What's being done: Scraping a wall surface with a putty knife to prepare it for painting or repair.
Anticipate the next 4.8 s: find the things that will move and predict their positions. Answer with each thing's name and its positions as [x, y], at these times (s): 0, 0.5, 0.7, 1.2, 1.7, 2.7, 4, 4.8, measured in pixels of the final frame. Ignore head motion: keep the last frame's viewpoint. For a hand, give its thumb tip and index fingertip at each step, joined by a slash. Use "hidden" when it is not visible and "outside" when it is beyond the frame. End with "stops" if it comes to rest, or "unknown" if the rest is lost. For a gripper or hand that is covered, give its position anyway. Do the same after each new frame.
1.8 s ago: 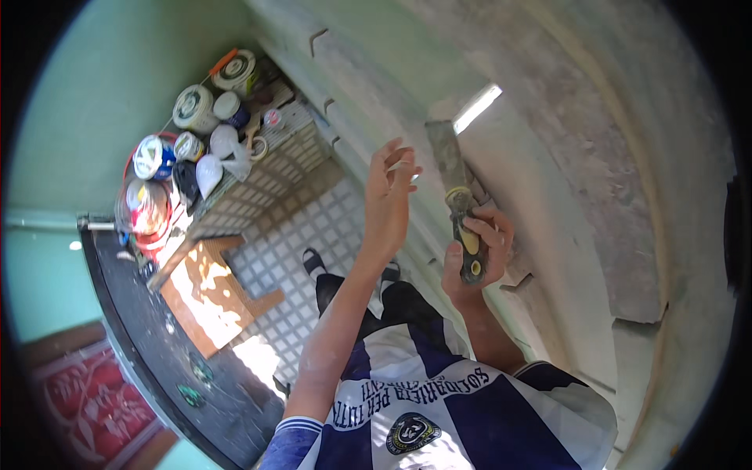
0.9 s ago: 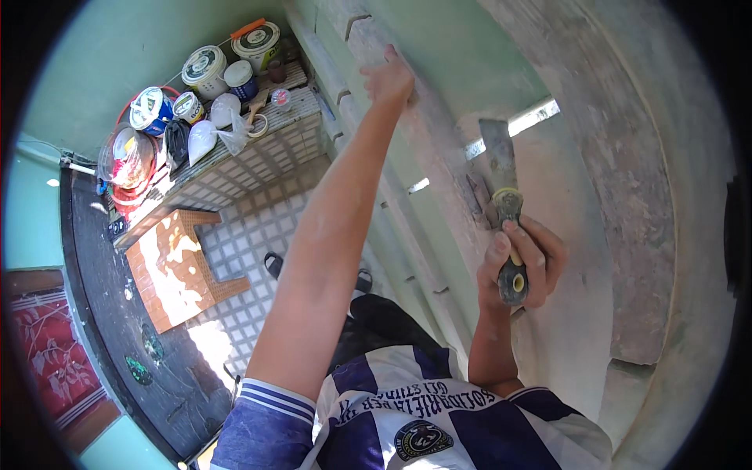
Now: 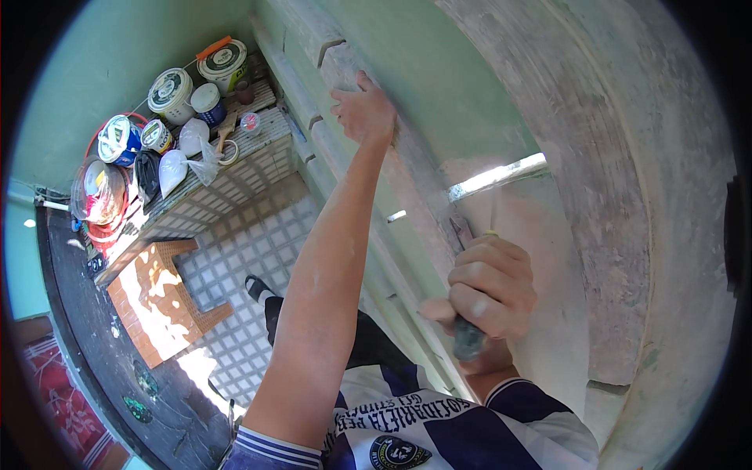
putty knife with black and yellow handle: [488, 250] [484, 230] [492, 228] [492, 224] [466, 226] [489, 211] [499, 215] [473, 208]
right hand: [412, 311]/[463, 292] [410, 250]/[460, 279] [427, 243]/[469, 279] [429, 239]/[462, 270] [414, 220]/[433, 262] [510, 208]/[492, 241] [515, 205]/[502, 226] [478, 195]/[477, 224]

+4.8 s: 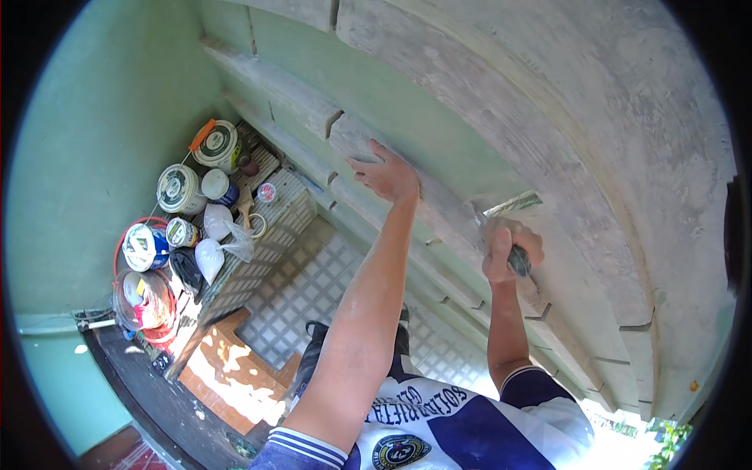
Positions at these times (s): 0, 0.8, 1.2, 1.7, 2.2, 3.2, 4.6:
putty knife with black and yellow handle: [499, 239] [513, 237] [522, 244] [528, 240] [530, 240] [523, 243] [523, 248]
right hand: [501, 231]/[504, 247] [511, 236]/[516, 247] [523, 243]/[521, 255] [535, 232]/[526, 250] [542, 250]/[538, 255] [536, 244]/[527, 253] [533, 245]/[533, 250]

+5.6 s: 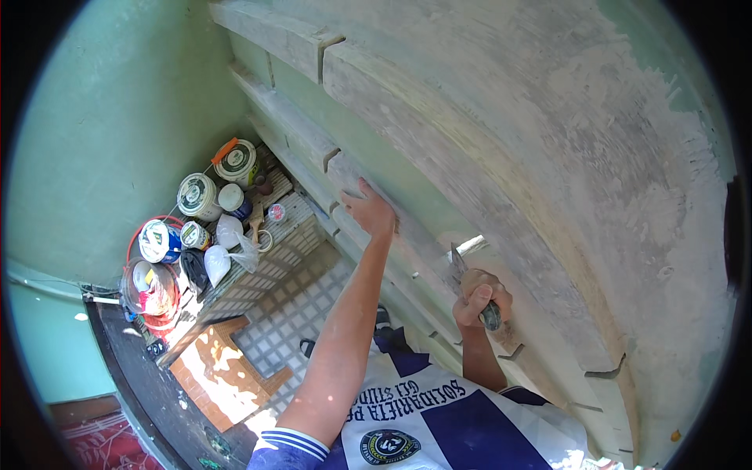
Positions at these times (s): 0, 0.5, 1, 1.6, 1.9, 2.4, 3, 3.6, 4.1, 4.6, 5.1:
putty knife with black and yellow handle: [472, 284] [469, 279] [460, 273] [459, 272] [464, 272] [463, 268] [457, 265] [463, 270] stops
right hand: [483, 287]/[482, 292] [463, 265]/[463, 283] [458, 260]/[455, 278] [457, 260]/[456, 274] [461, 261]/[461, 277] [466, 254]/[464, 277] [457, 251]/[461, 269] [465, 263]/[463, 276] [470, 253]/[467, 271] [461, 259]/[464, 277] [466, 252]/[463, 269]

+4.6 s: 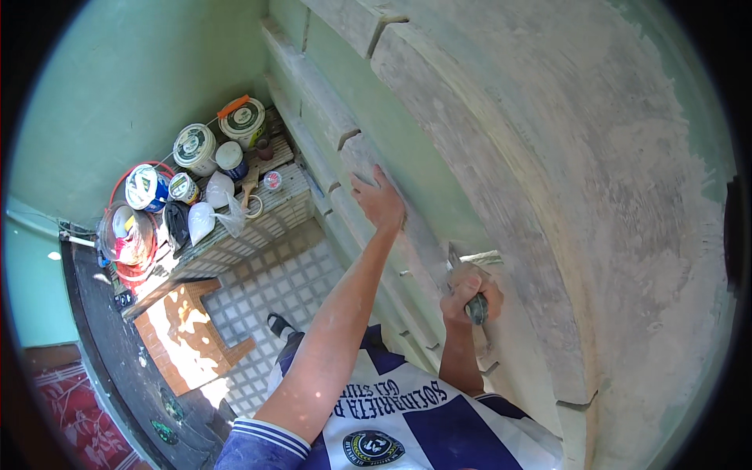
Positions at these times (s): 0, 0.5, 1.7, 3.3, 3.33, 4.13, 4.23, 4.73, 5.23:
putty knife with black and yellow handle: [464, 281] [467, 278] [479, 305] [470, 301] [472, 300] [469, 287] [464, 279] [484, 297] [460, 289]
right hand: [468, 271]/[465, 289] [473, 265]/[464, 281] [477, 295]/[472, 307] [468, 300]/[470, 316] [469, 300]/[472, 316] [465, 273]/[465, 290] [467, 269]/[467, 287] [490, 292]/[485, 310] [455, 275]/[457, 288]

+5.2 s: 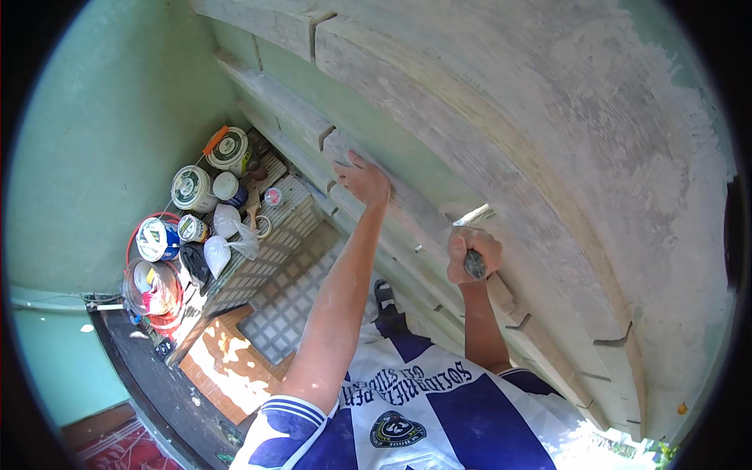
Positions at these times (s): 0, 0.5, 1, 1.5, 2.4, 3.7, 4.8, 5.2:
putty knife with black and yellow handle: [466, 249] [456, 232] [464, 241] [473, 238] [469, 246] [461, 239] [458, 239] [452, 234]
right hand: [457, 237]/[464, 249] [452, 228]/[458, 243] [457, 228]/[459, 245] [464, 226]/[466, 240] [458, 240]/[463, 253] [458, 231]/[462, 248] [453, 224]/[456, 244] [446, 217]/[449, 238]

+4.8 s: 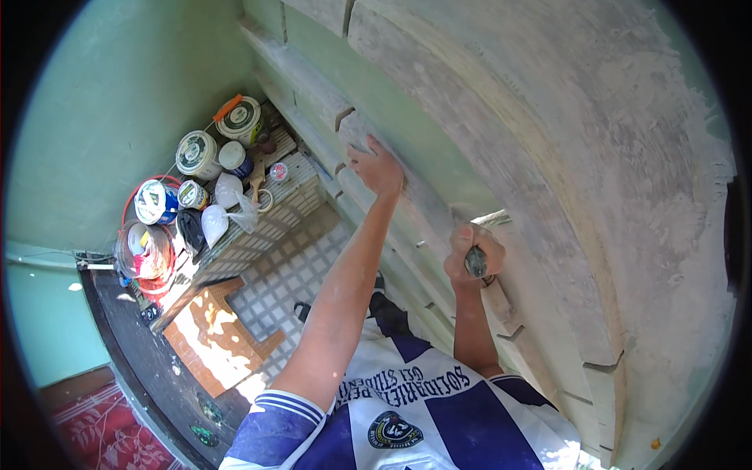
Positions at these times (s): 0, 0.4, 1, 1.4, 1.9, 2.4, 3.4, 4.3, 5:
putty knife with black and yellow handle: [468, 242] [462, 236] [468, 238] [463, 239] [497, 259] [480, 259] [495, 277] [496, 273] [488, 247]
right hand: [465, 227]/[465, 247] [459, 218]/[458, 239] [465, 222]/[461, 241] [464, 221]/[462, 241] [495, 253]/[496, 273] [484, 252]/[483, 269] [484, 273]/[484, 287] [496, 287]/[487, 287] [497, 257]/[484, 264]

